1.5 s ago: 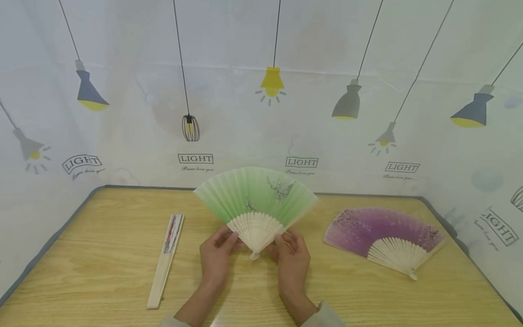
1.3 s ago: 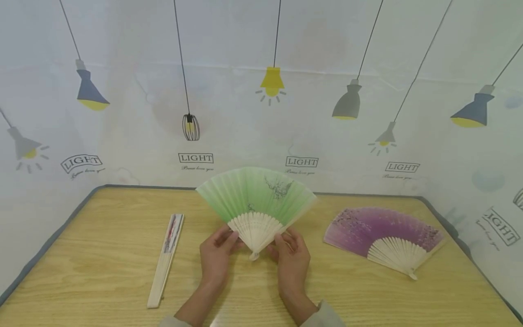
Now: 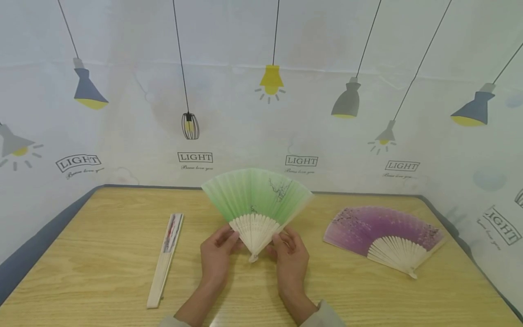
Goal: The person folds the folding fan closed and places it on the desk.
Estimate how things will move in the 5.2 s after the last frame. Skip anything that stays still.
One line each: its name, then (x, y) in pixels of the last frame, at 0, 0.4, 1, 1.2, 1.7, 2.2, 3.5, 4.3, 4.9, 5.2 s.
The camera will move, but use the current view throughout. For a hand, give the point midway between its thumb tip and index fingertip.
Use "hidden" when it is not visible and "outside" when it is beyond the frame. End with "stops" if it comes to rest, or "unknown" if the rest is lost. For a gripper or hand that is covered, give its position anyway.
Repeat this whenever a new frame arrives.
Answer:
right hand: (278, 226) (277, 226) (275, 227) (275, 227) (273, 227) (272, 227) (269, 227) stops

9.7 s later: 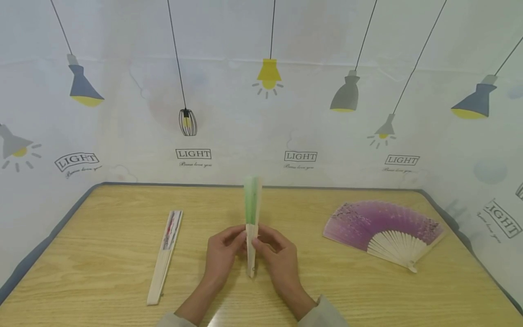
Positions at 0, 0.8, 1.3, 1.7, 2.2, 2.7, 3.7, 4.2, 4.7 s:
green folding fan: (253, 221) (252, 222) (240, 231) (226, 241) (211, 244) (206, 249) (198, 253) stops
left hand: (250, 226) (249, 226) (236, 230) (224, 241) (209, 243) (202, 248) (197, 250) (198, 248) (214, 237)
right hand: (255, 229) (257, 228) (244, 235) (231, 242) (214, 242) (212, 246) (207, 250) (207, 250) (236, 232)

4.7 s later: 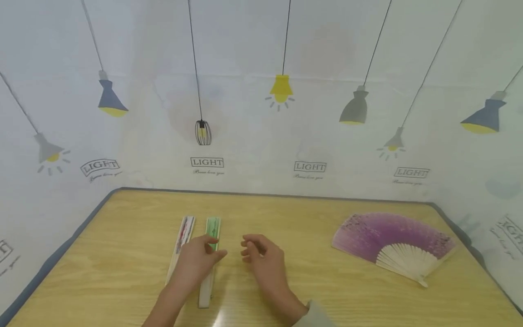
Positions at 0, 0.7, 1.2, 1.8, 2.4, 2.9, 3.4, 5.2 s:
purple folding fan: (398, 244) (398, 244) (398, 244) (398, 244) (397, 243) (390, 234) (376, 225) (302, 207)
left hand: (225, 242) (300, 244) (320, 253) (326, 258) (324, 258) (320, 256) (315, 250) (262, 226)
right hand: (246, 237) (344, 231) (420, 245) (445, 259) (430, 259) (406, 260) (387, 256) (316, 235)

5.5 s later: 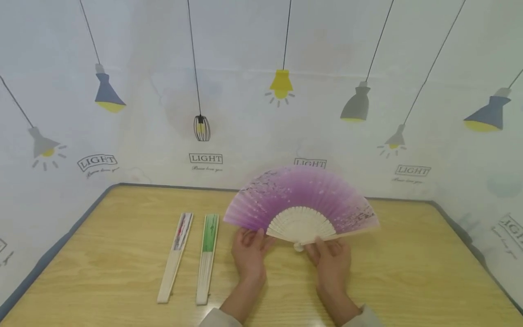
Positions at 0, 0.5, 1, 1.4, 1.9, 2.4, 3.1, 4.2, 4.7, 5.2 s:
purple folding fan: (302, 205) (302, 206) (301, 206) (300, 207) (297, 209) (296, 209) (295, 211) stops
right hand: (319, 233) (321, 233) (320, 233) (319, 233) (316, 234) (315, 234) (313, 234) (310, 234) stops

